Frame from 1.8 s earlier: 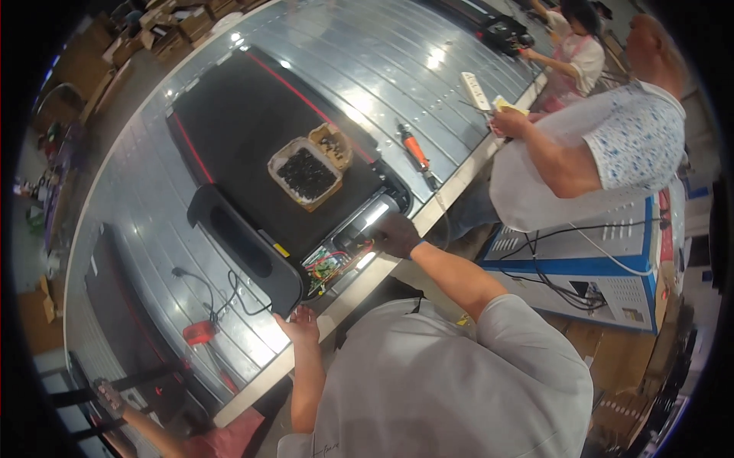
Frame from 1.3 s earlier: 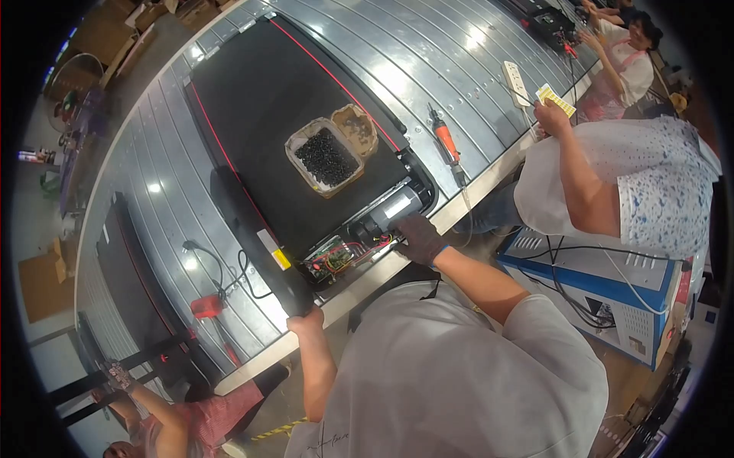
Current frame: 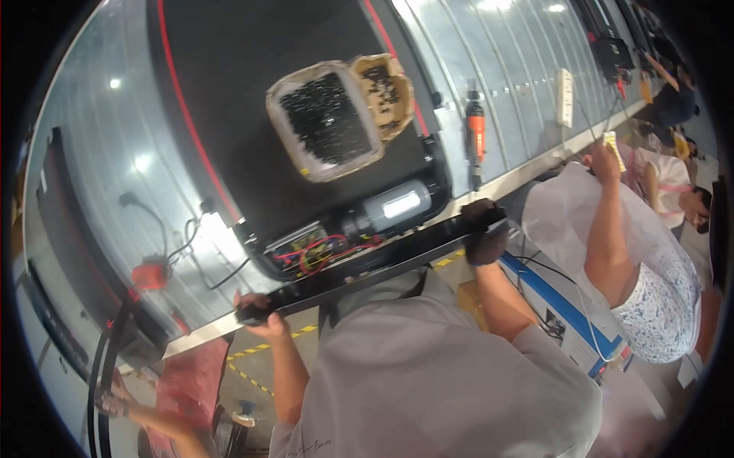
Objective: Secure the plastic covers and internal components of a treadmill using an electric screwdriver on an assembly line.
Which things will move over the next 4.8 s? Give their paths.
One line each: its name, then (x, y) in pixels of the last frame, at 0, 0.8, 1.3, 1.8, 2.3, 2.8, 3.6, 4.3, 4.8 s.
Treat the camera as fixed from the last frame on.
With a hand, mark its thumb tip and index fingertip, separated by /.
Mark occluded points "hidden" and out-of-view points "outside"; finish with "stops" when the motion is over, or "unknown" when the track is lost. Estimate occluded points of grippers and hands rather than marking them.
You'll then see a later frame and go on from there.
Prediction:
black plastic motor cover: (373, 266) (349, 232) (336, 222) (337, 211) (340, 228) stops
orange electric screwdriver: (476, 132) (476, 132) (476, 132) (477, 136) (458, 157) (446, 269) (426, 329) (425, 312) (370, 332)
left hand: (275, 315)/(236, 289) (242, 228)/(234, 235) (237, 211)/(235, 215) (246, 220)/(234, 225) (322, 137)/(315, 129) (322, 138)/(320, 133) (306, 132)/(304, 132) (276, 139)/(276, 138) (307, 278)/(315, 273)
right hand: (499, 212)/(481, 212) (416, 156)/(439, 144) (417, 155)/(431, 148) (448, 144)/(451, 139) (447, 182)/(450, 169) (425, 284)/(438, 265) (408, 344)/(418, 327) (407, 327)/(415, 305) (360, 346)/(363, 326)

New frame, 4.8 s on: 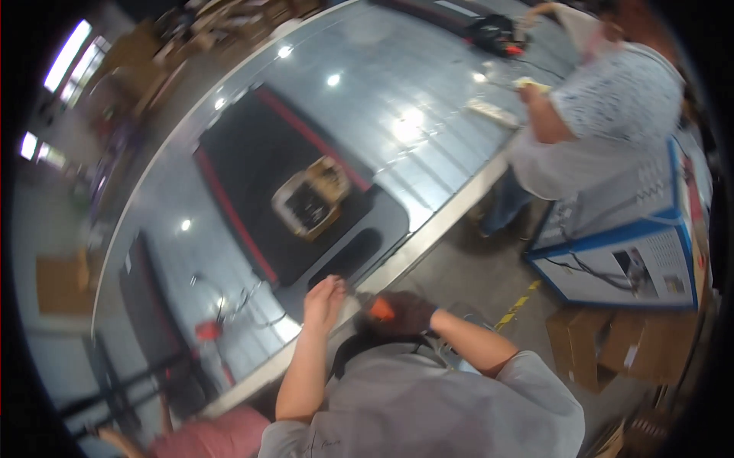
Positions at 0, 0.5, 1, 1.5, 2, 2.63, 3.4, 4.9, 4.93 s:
orange electric screwdriver: (381, 308) (356, 324) (315, 333) (254, 322) (268, 322) (263, 321) (252, 337) (340, 359) (339, 360)
small black screw: hidden (306, 309) (268, 316) (273, 291) (286, 296) hidden hidden hidden hidden
left hand: (329, 278)/(335, 277) (296, 305)/(304, 308) (259, 310)/(266, 309) (274, 291)/(278, 296) (283, 296)/(289, 300) (309, 313)/(312, 291) (294, 252)/(296, 245) (307, 318)/(313, 320) (306, 321)/(312, 323)
right hand: (378, 326)/(380, 311) (357, 343)/(357, 325) (305, 351)/(305, 332) (235, 321)/(245, 320) (248, 316)/(258, 316) (242, 321)/(250, 320) (237, 331)/(245, 333) (330, 373)/(344, 356) (330, 375)/(343, 358)

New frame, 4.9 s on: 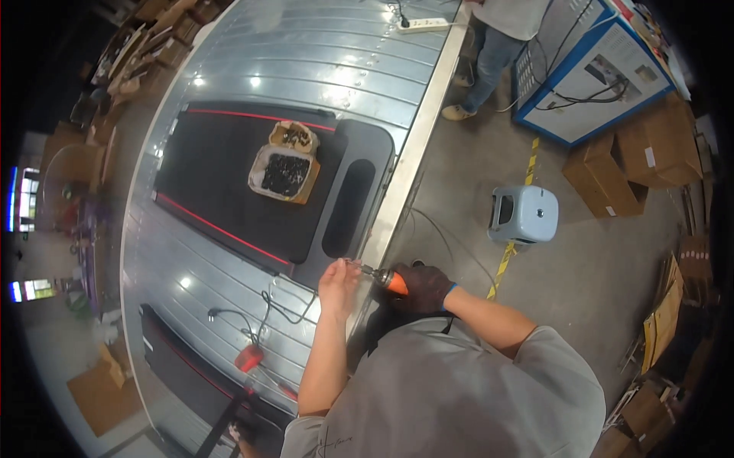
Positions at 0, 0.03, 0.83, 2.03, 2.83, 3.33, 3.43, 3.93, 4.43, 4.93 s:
orange electric screwdriver: (395, 282) (394, 283) (419, 291) (391, 289) (418, 268) (417, 243) (406, 237) (402, 227) (423, 218) (411, 217)
small black screw: (350, 263) (349, 265) (370, 285) (353, 269) hidden hidden hidden hidden hidden hidden
small black screw: hidden hidden hidden hidden hidden hidden hidden (356, 202) (381, 203) (372, 209)
left hand: (338, 259)/(345, 259) (339, 263)/(346, 263) (363, 281)/(368, 278) (347, 252)/(332, 230) (290, 191)/(290, 189) (294, 185)/(291, 187) (302, 183)/(303, 185) (349, 197)/(354, 203) (377, 200)/(382, 201) (367, 208)/(371, 205)
right hand: (394, 299)/(397, 274) (395, 302)/(397, 277) (424, 307)/(412, 288) (396, 300)/(390, 288) (411, 285)/(422, 269) (408, 258)/(420, 244) (400, 252)/(408, 234) (404, 243)/(404, 222) (425, 234)/(420, 220) (417, 230)/(412, 218)

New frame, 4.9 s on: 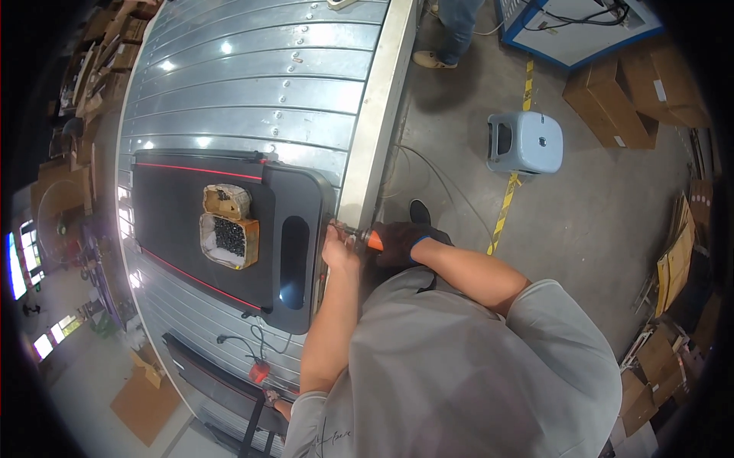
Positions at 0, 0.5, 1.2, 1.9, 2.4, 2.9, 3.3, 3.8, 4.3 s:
orange electric screwdriver: (374, 240) (374, 239) (373, 239) (390, 219) (383, 197) (325, 164) (308, 131) (309, 96) (301, 144)
small black screw: hidden hidden hidden hidden hidden (245, 231) (267, 180) (284, 150) (298, 184)
left hand: (327, 226)/(332, 219) (328, 235)/(331, 230) (326, 242)/(306, 209) (243, 248)/(241, 245) (247, 242)/(247, 243) (245, 237)/(247, 235) (262, 187)/(269, 181) (274, 156)/(280, 154) (299, 183)/(298, 184)
right hand: (381, 259)/(377, 238) (378, 256)/(374, 233) (381, 252)/(377, 232) (389, 237)/(393, 214) (378, 218)/(384, 189) (336, 177)/(323, 157) (324, 128)/(305, 128) (320, 88)/(307, 103) (311, 130)/(302, 140)

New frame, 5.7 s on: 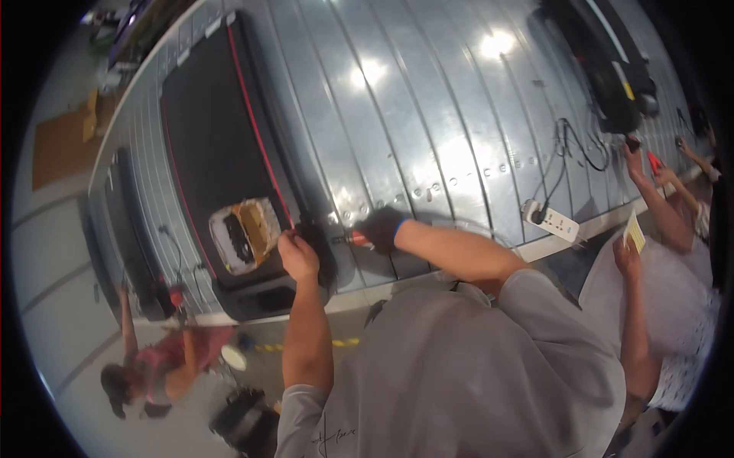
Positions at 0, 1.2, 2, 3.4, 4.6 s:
orange electric screwdriver: (360, 238) (499, 287) (501, 247) (524, 273) (535, 267)
two-part cardboard screw box: (243, 235) hidden (451, 210) (453, 274) (450, 271)
left hand: (294, 237)/(289, 233) (372, 206)/(385, 207) (420, 220)/(418, 219) (416, 283)/(404, 274) (415, 282)/(403, 275)
right hand: (378, 246)/(365, 234) (484, 302)/(497, 287) (494, 266)/(499, 246) (515, 291)/(521, 277) (527, 286)/(533, 268)

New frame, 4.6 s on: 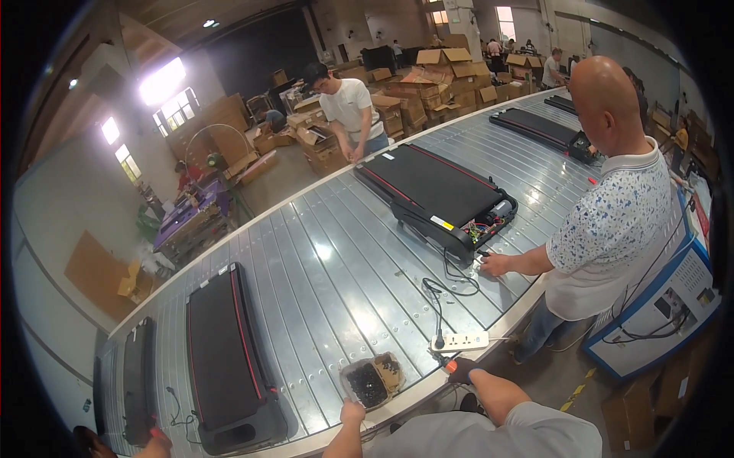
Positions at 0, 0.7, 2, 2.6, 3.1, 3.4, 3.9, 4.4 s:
orange electric screwdriver: (451, 366) (461, 360) (475, 350) (478, 348) (480, 341) (484, 343) (485, 337) (490, 334)
two-part cardboard screw box: (372, 381) (373, 381) (377, 383) (400, 369) (393, 370) stops
left hand: (357, 402)/(351, 402) (357, 402)/(350, 401) (378, 409)/(369, 409) (400, 396)/(390, 399) (395, 398)/(387, 398) stops
right hand: (449, 381)/(455, 370) (458, 375)/(465, 361) (473, 365)/(479, 353) (478, 361)/(482, 351) (481, 357)/(482, 348) (484, 355)/(486, 346) (486, 349)/(487, 341) (491, 346)/(492, 337)

